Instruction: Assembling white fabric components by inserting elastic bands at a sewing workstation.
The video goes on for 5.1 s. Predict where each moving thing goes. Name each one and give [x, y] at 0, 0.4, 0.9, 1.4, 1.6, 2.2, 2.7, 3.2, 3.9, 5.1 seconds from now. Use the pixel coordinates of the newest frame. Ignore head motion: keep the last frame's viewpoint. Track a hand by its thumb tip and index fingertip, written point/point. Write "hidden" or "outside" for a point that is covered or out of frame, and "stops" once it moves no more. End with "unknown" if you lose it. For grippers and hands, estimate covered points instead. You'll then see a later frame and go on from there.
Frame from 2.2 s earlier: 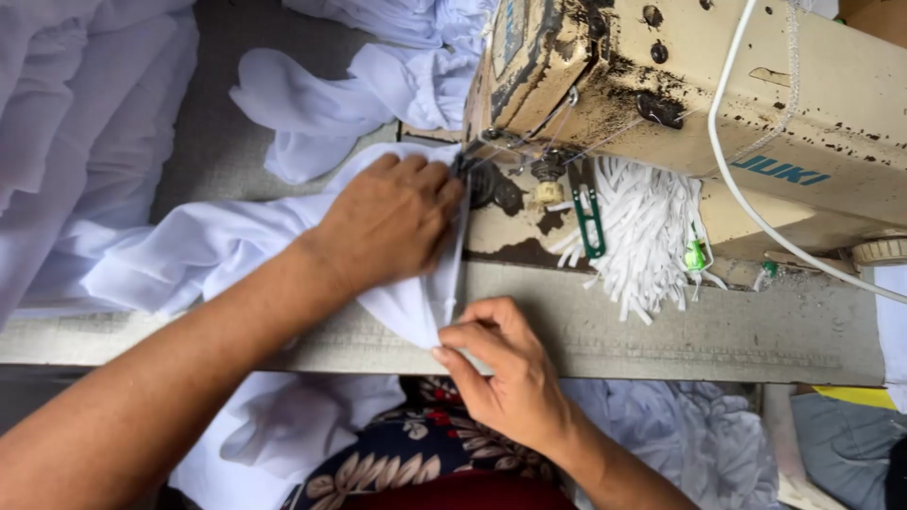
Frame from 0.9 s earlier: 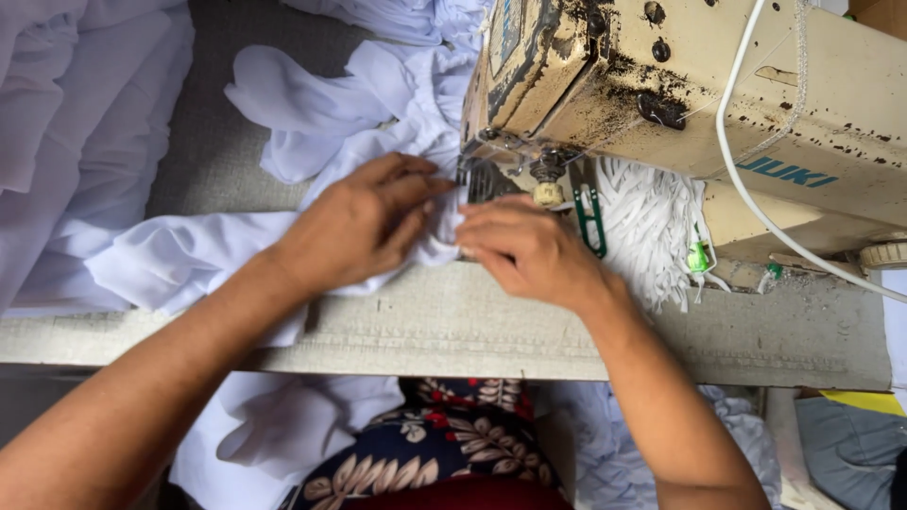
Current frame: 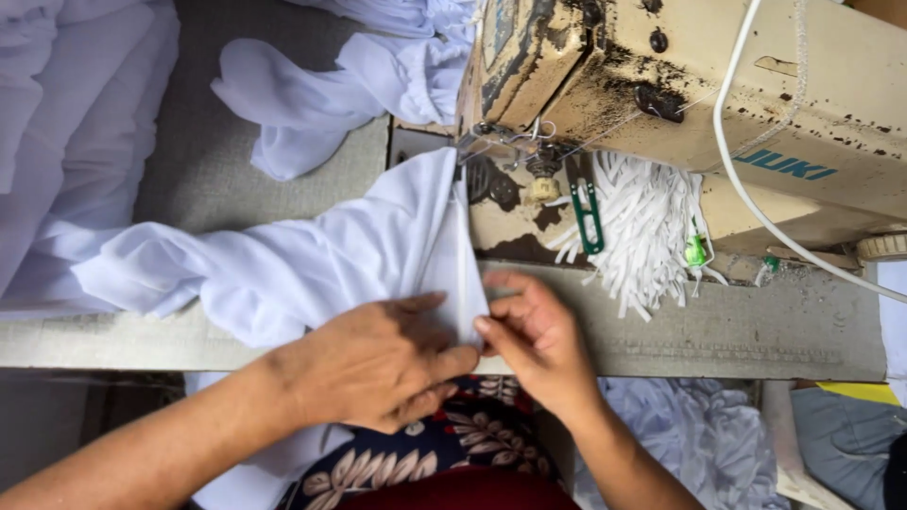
left hand: [443, 395]/[463, 364] [472, 326]/[384, 338] [431, 232]/[446, 220] [459, 409]/[415, 398] [438, 282]/[450, 254] [404, 224]/[425, 195] [437, 280]/[468, 248] [418, 172]/[425, 151] [405, 397]/[365, 378] outside
right hand: [475, 327]/[480, 284] [460, 353]/[455, 346] [458, 283]/[449, 280] [447, 367]/[439, 359] [454, 362]/[440, 348] [455, 249]/[444, 239] [447, 348]/[437, 340] [417, 247]/[399, 211] [386, 420]/[379, 380] [356, 492]/[355, 485]

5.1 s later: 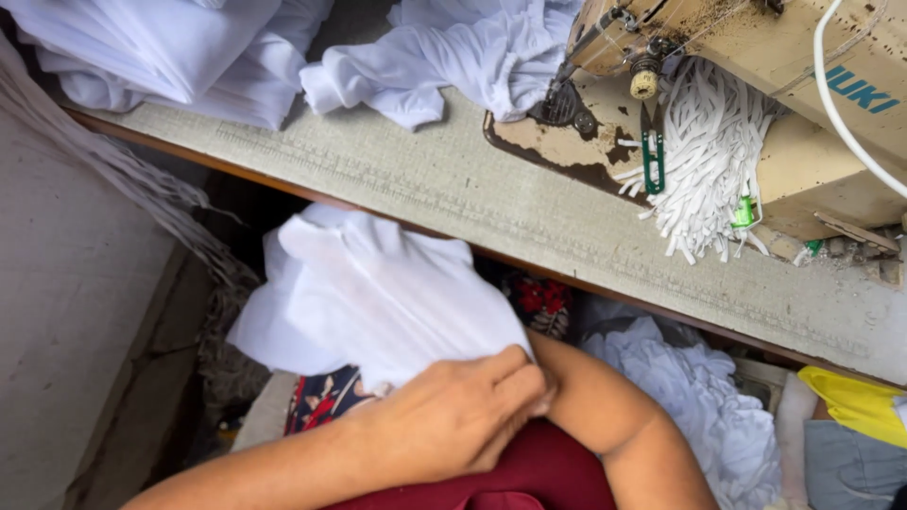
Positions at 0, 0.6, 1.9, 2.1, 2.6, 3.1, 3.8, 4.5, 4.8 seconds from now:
left hand: [538, 409]/[533, 406] [486, 428]/[480, 426] [344, 224]/[359, 152] [541, 299]/[557, 217] [535, 123]/[537, 116] [548, 62]/[555, 60] [496, 192]/[513, 199] [376, 101]/[385, 112] [526, 202]/[539, 163]
right hand: [421, 333]/[421, 327] [427, 342]/[416, 314] [533, 344]/[521, 302] [534, 294]/[533, 266] [585, 138]/[597, 145] [677, 133]/[686, 132] [621, 220]/[613, 206] [678, 193]/[677, 186] [538, 224]/[540, 210]

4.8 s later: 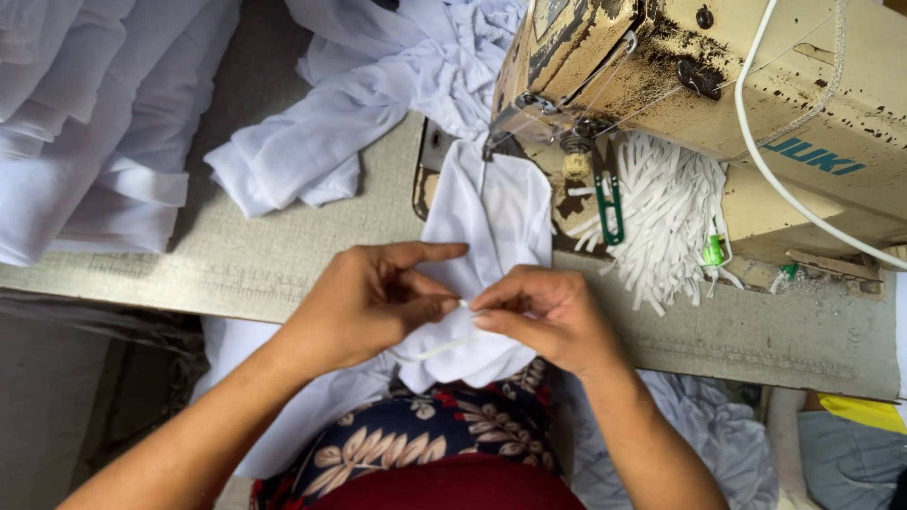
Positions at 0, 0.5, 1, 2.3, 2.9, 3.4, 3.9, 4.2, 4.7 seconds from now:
left hand: [455, 313]/[469, 255] [477, 266]/[491, 242] [478, 179]/[473, 179] [474, 147]/[467, 156] [528, 220]/[512, 152] [482, 191]/[483, 180] [476, 199]/[502, 177] [480, 200]/[505, 181] [396, 320]/[399, 272]
right hand: [476, 323]/[476, 309] [488, 272]/[490, 267] [497, 190]/[496, 185] [526, 180]/[503, 166] [824, 268]/[799, 257] [609, 185]/[620, 164] [535, 196]/[560, 171] [525, 180]/[529, 159] [500, 236]/[497, 223]

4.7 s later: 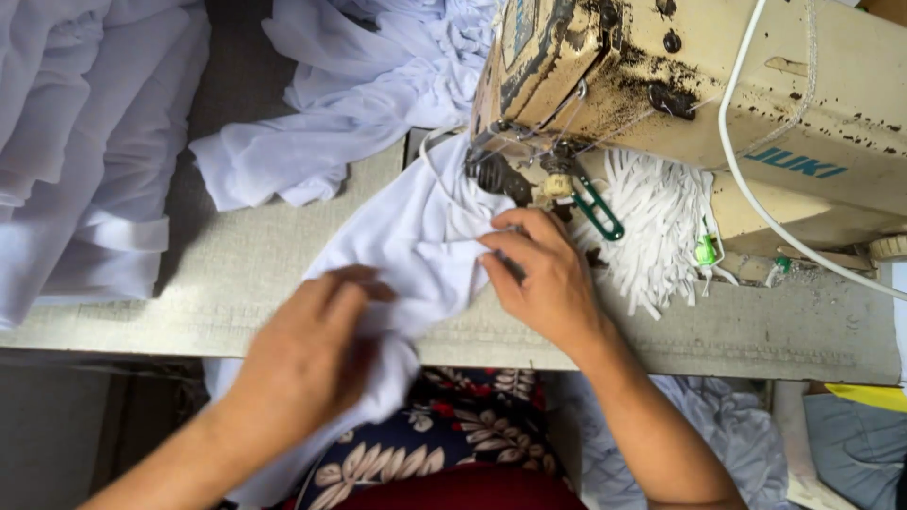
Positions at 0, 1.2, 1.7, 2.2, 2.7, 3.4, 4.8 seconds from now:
left hand: [387, 348]/[386, 300] [447, 272]/[449, 257] [441, 206]/[442, 199] [442, 314]/[427, 307] [464, 372]/[460, 375] [450, 258]/[472, 239] [456, 388]/[473, 354]
right hand: [487, 253]/[484, 240] [464, 348]/[453, 343] [473, 261]/[459, 259] [459, 296]/[460, 269] [493, 324]/[488, 313] [469, 319]/[455, 316] [481, 343]/[463, 320]

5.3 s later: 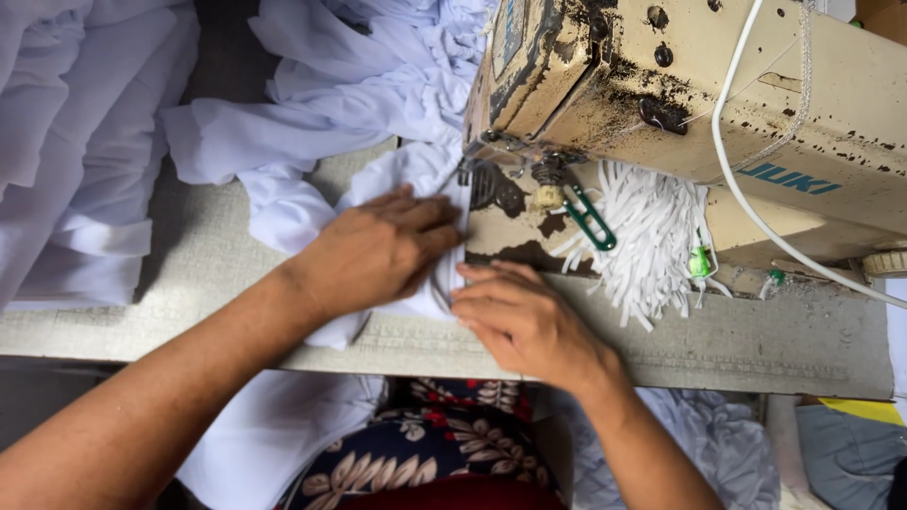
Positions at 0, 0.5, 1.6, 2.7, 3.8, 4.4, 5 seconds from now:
left hand: [443, 252]/[465, 231] [434, 322]/[398, 313] [448, 321]/[413, 315] [351, 438]/[366, 425] [298, 478]/[299, 456] [174, 502]/[193, 480] outside/[567, 508]
right hand: [461, 318]/[447, 312] [472, 272]/[452, 242] [457, 320]/[453, 326] [423, 496]/[405, 479] [340, 485]/[313, 461] [454, 445]/[434, 419] [438, 431]/[425, 419]

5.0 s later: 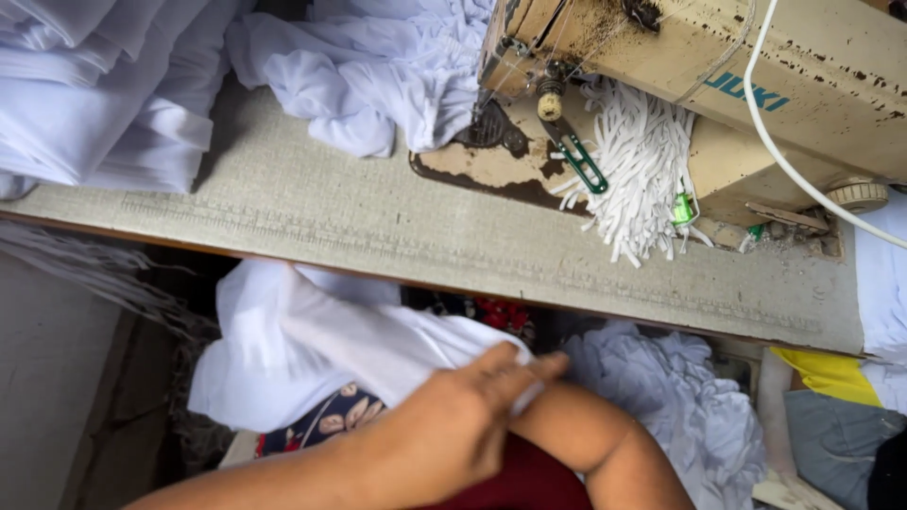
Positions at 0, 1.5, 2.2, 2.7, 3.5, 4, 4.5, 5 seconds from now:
left hand: [498, 419]/[561, 358] [466, 94]/[466, 90] [511, 216]/[529, 157] [271, 182]/[237, 169] [450, 225]/[480, 186] [478, 156]/[482, 161] [472, 139]/[466, 143] [454, 147]/[470, 146]
right hand: [443, 361]/[430, 351] [584, 113]/[586, 138] [515, 214]/[512, 208] [583, 232]/[582, 217] [460, 240]/[470, 226] [493, 161]/[490, 156] [486, 155]/[487, 147] [506, 151]/[487, 157]

